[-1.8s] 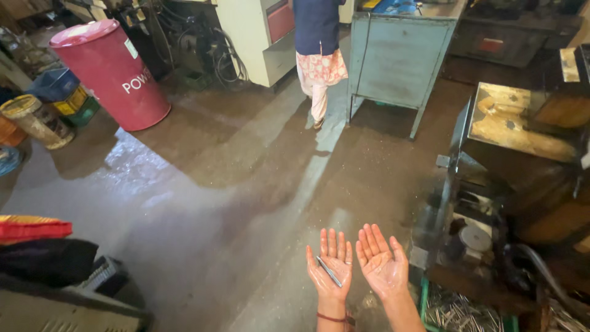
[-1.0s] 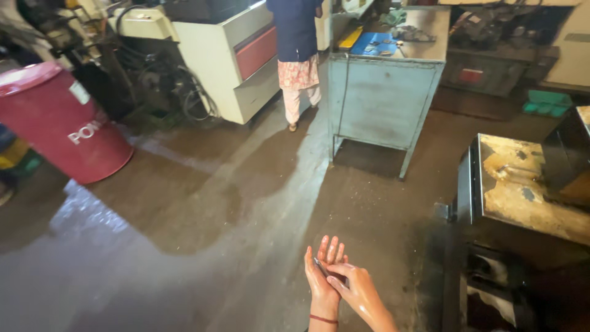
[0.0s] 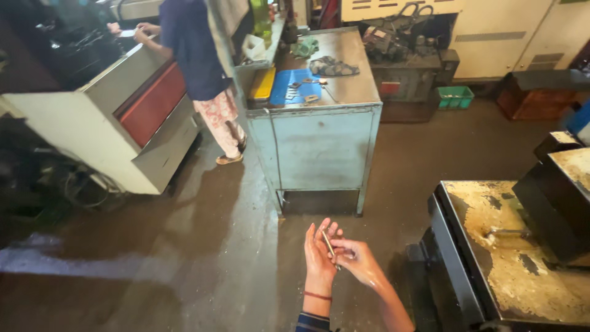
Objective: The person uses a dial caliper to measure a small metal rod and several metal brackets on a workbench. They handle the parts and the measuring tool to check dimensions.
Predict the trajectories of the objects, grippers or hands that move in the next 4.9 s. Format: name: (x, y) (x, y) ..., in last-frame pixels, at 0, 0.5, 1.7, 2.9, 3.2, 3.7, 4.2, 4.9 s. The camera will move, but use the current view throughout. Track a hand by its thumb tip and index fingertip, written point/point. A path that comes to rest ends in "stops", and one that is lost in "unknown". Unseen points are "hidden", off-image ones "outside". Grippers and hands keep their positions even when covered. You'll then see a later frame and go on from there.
small metal rod: (331, 249) (359, 232) (347, 119) (312, 118) (316, 121) (320, 113) (318, 126) (319, 128)
small keyhole-slot metal plate: hidden hidden (274, 127) (310, 135) (313, 135) (306, 134) (309, 131) (317, 136)
left hand: (310, 226)/(327, 220) (327, 213)/(337, 214) (281, 126)/(267, 127) (308, 125)/(310, 131) (312, 124)/(315, 129) (302, 125)/(306, 129) (306, 121)/(309, 126) (314, 128)/(318, 130)
right hand: (334, 257)/(331, 243) (362, 234)/(357, 226) (345, 121)/(343, 120) (315, 120)/(310, 119) (317, 122)/(314, 123) (320, 117)/(320, 113) (317, 126)/(315, 127) (314, 133)/(318, 132)

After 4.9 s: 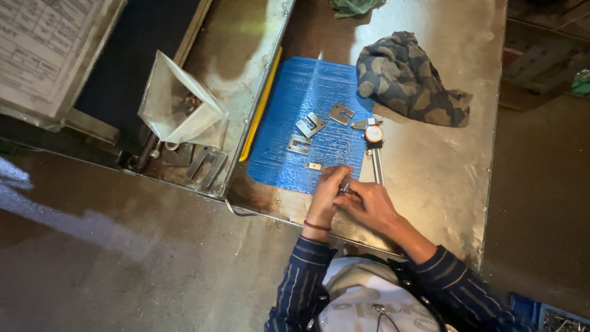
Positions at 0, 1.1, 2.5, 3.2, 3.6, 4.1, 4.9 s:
small metal rod: (350, 192) (349, 188) (344, 194) (343, 194) hidden hidden (369, 171)
small keyhole-slot metal plate: (344, 186) (337, 187) (335, 192) (337, 193) (340, 184) (323, 172) (302, 167)
left hand: (344, 170)/(349, 173) (338, 162)/(341, 172) (347, 170)/(349, 178) (352, 174)/(354, 182) (343, 165)/(346, 169) (325, 160)/(326, 168) (315, 146)/(291, 137)
right hand: (338, 204)/(347, 197) (341, 192)/(346, 181) (341, 199)/(341, 201) (343, 197)/(341, 207) (329, 198)/(333, 195) (328, 195)/(336, 198) (366, 175)/(361, 162)

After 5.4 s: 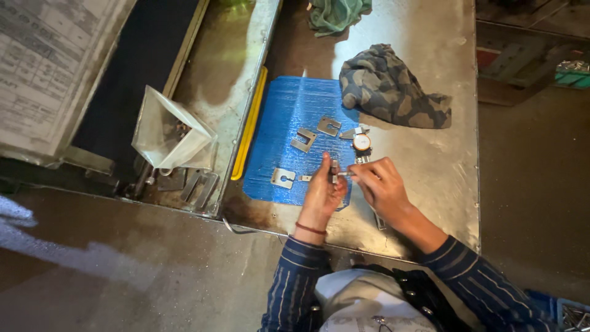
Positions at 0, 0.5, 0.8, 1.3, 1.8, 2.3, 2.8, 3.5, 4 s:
small metal rod: (345, 173) (341, 181) (343, 184) (363, 192) (383, 201) (380, 206) (390, 219) (393, 216) (425, 228)
U-slot metal gauge plate: (334, 171) (337, 179) (343, 179) (340, 162) (281, 155) hidden hidden (282, 155) (282, 155)
long U-slot metal gauge plate: (303, 140) (303, 140) (303, 140) (303, 140) (303, 140) (304, 138) (314, 147) (333, 144) (333, 144)
left hand: (325, 155)/(334, 169) (336, 156)/(339, 171) (348, 158)/(349, 176) (337, 149)/(344, 164) (279, 144)/(276, 152) (309, 149)/(289, 139) (298, 155)/(305, 150) (320, 131)/(312, 126) (321, 219)/(317, 203)
right hand: (355, 178)/(353, 168) (346, 186)/(347, 181) (351, 184)/(350, 192) (376, 198)/(374, 202) (391, 200)/(388, 201) (387, 207)/(384, 208) (396, 222)/(396, 220) (394, 224)/(394, 216) (417, 232)/(415, 223)

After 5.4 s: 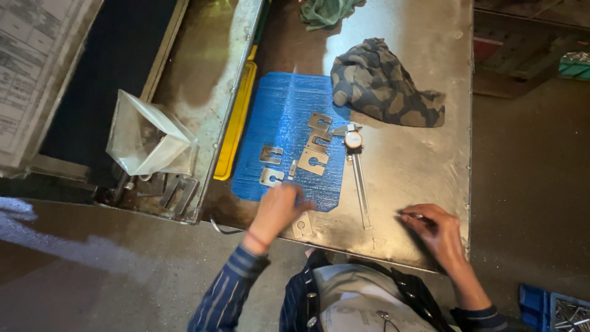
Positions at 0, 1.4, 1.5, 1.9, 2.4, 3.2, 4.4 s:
small metal rod: (412, 216) (368, 196) (369, 197) (359, 206) (360, 205) (374, 207) (404, 216)
square keyhole-slot metal plate: (301, 224) (360, 194) (361, 194) (353, 200) (354, 201) (354, 175) (276, 135)
left hand: (312, 208)/(297, 200) (376, 172)/(365, 185) (378, 175)/(369, 188) (373, 177)/(364, 190) (370, 178)/(369, 190) (376, 176)/(360, 185) (294, 183)/(271, 172)
right hand: (407, 219)/(407, 210) (368, 199)/(369, 198) (370, 201)/(370, 204) (365, 206)/(365, 218) (364, 204)/(364, 212) (377, 206)/(377, 221) (408, 217)/(400, 219)

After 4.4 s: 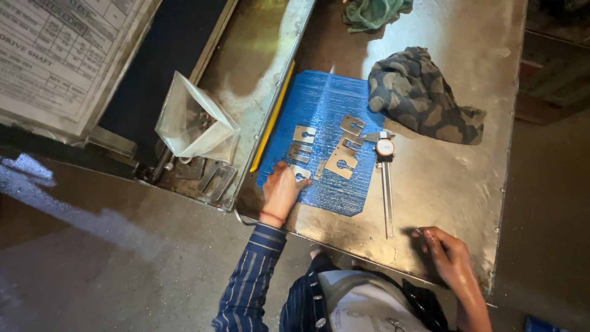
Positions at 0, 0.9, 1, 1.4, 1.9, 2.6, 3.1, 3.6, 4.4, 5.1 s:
small metal rod: (421, 232) (442, 233) (448, 236) (448, 239) (358, 213) (327, 200) (348, 183) (328, 173) (362, 186) (370, 187)
dial caliper: (384, 151) (384, 151) (384, 151) (384, 151) (384, 151) (400, 148) (409, 175) (416, 206) (421, 210) (427, 214)
left hand: (312, 184)/(291, 170) (295, 168)/(280, 161) (293, 169)/(278, 160) (296, 172)/(279, 165) (363, 205)/(369, 206) (335, 203)/(336, 207) (365, 184)/(365, 193) (344, 170)/(336, 189) (375, 191)/(358, 148) (381, 194)/(370, 149)
right hand: (426, 234)/(416, 234) (435, 233)/(439, 228) (440, 234)/(444, 231) (445, 238)/(449, 237) (380, 227)/(385, 203) (414, 164)/(417, 172) (412, 193)/(431, 189) (417, 228)/(442, 221) (418, 236)/(430, 217) (418, 240)/(431, 226)

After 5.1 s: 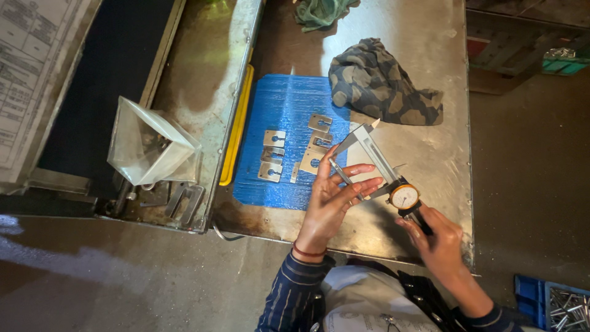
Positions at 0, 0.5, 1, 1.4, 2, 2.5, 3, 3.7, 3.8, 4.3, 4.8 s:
small metal rod: (346, 179) (348, 181) (351, 181) (352, 181) (352, 182) (352, 183) (350, 182) (351, 184) (351, 184) (353, 185) (357, 193)
dial caliper: (404, 196) (404, 196) (409, 197) (407, 199) (408, 200) (409, 200) (407, 199) (405, 198) (405, 198) (409, 199) (414, 203)
left hand: (357, 184)/(340, 142) (360, 186)/(341, 143) (362, 185)/(344, 144) (364, 187)/(352, 147) (365, 189)/(354, 149) (367, 191)/(354, 149) (369, 191)/(342, 148) (367, 188)/(343, 152) (365, 187)/(344, 152) (364, 186)/(349, 152) (362, 195)/(358, 158)
right hand: (400, 222)/(410, 206) (400, 218)/(411, 206) (405, 217)/(420, 208) (403, 222)/(412, 209) (403, 221)/(414, 210) (402, 220)/(418, 211) (401, 218)/(417, 210) (399, 219)/(416, 206) (399, 219)/(416, 207) (401, 219)/(416, 209) (402, 222)/(424, 220)

